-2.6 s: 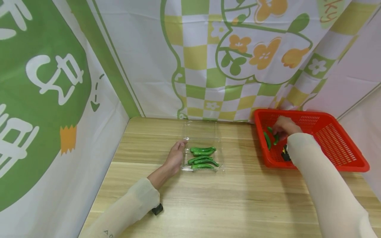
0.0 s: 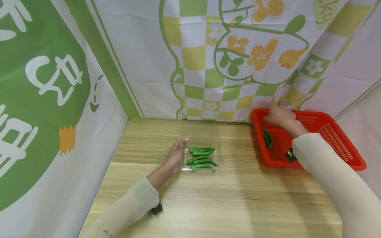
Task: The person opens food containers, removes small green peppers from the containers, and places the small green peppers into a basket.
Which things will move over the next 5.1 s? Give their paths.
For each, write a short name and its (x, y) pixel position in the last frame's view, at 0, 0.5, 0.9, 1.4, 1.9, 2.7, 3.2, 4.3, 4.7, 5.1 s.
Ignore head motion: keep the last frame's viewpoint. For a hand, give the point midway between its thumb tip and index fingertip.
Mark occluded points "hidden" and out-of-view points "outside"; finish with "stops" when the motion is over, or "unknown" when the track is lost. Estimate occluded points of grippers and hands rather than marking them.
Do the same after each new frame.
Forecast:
right hand: (261, 117) (250, 121) (243, 121) (228, 128) (216, 135) (206, 148) (204, 157) (198, 164) stops

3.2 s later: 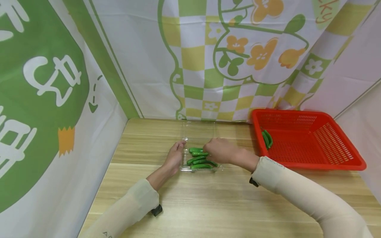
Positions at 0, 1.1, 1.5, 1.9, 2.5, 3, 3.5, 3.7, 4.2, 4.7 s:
small green pepper: (202, 166) (202, 166) (202, 166) (198, 166) (199, 165) (199, 164) (199, 161) (199, 159) (201, 155) (204, 150)
right hand: (203, 157) (198, 164) (198, 164) (197, 165) (196, 165) (198, 165) (197, 162) (198, 160) (198, 156) (200, 152)

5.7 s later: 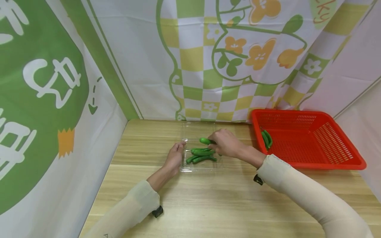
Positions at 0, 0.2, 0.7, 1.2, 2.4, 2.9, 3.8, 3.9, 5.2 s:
small green pepper: (210, 142) (213, 141) (219, 135) (226, 129) (245, 117) (253, 113) (270, 111) (272, 112) (277, 128)
right hand: (205, 147) (207, 145) (210, 136) (217, 131) (236, 119) (244, 113) (262, 111) (263, 112) (270, 129)

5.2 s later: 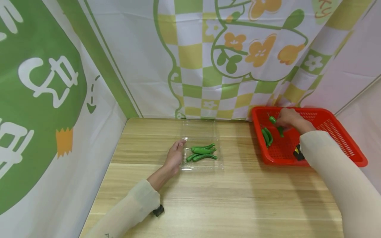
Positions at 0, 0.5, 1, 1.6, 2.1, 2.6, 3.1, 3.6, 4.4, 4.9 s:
small green pepper: (278, 126) (281, 129) (278, 130) (277, 134) (275, 136) stops
right hand: (270, 127) (273, 129) (271, 129) (270, 133) (268, 133) (267, 132) (268, 127) (267, 120) (252, 120) (240, 125)

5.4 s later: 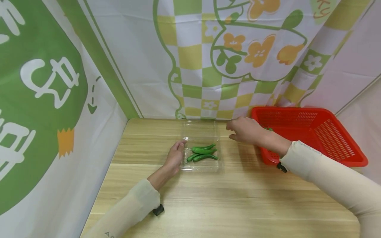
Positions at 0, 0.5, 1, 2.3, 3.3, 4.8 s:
small green pepper: (205, 157) (205, 157) (205, 157) (205, 157) (198, 157) (202, 149)
right hand: (225, 135) (211, 145) (205, 153) (198, 158) (198, 156) (200, 150)

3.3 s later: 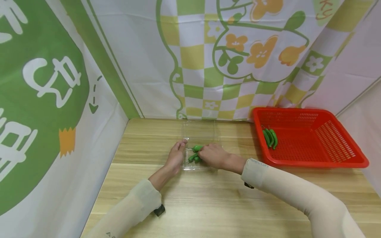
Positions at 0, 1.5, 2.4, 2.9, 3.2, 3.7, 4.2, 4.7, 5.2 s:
small green pepper: (200, 157) (204, 150) (214, 139) (221, 131) (227, 127) (241, 117) (253, 111) (265, 109) (276, 108)
right hand: (198, 157) (201, 150) (208, 140) (214, 133) (221, 129) (234, 120) (244, 114) (256, 111) (267, 110)

